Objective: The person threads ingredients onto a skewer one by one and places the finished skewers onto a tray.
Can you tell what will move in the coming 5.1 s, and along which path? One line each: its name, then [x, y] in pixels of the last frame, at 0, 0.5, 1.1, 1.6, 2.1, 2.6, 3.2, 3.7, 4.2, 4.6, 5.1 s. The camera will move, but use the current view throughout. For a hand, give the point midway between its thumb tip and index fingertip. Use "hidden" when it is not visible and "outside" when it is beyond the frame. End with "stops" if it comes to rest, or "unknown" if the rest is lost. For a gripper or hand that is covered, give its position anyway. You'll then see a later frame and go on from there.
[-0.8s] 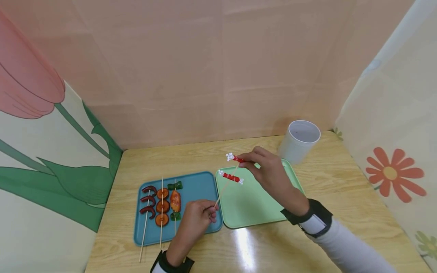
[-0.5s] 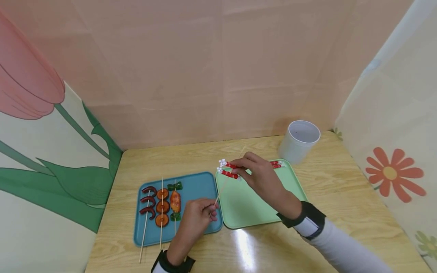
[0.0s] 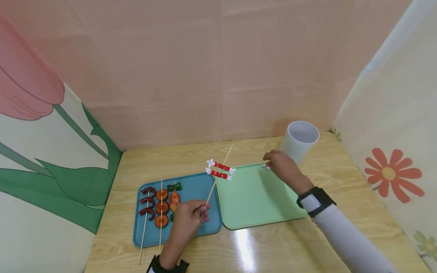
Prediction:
wooden skewer: [217, 179] [217, 179] [217, 179] [229, 183] [228, 183] [229, 183] [228, 183] [229, 182] [226, 182] [220, 182] [220, 182]
red and white toy crab stick: [218, 174] [218, 174] [219, 175] [230, 181] [230, 182] [231, 182] [230, 182] [230, 179] [228, 178] [222, 178] [222, 178]
red and white toy crab stick: [221, 167] [221, 166] [221, 167] [234, 174] [235, 174] [235, 174] [235, 174] [234, 172] [232, 170] [226, 171] [226, 171]
red and white toy crab stick: [272, 164] [271, 165] [272, 161] [252, 152] [249, 151] [249, 150] [249, 150] [245, 154] [235, 163] [230, 165] [230, 165]
left hand: [221, 205] [220, 206] [220, 206] [226, 212] [226, 213] [227, 213] [226, 212] [227, 212] [226, 208] [221, 208] [221, 209]
right hand: [277, 161] [286, 166] [282, 164] [263, 152] [260, 152] [260, 152] [260, 151] [256, 156] [248, 163] [275, 155] [284, 165]

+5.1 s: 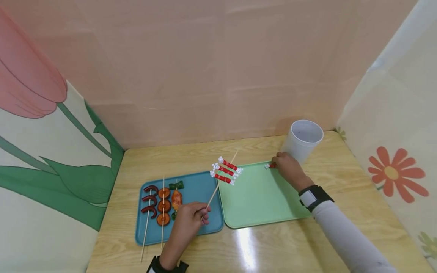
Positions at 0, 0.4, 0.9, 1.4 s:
red and white toy crab stick: [272, 165] [264, 160] [238, 147] [236, 149]
right hand: [286, 164] [276, 161] [253, 151] [251, 153]

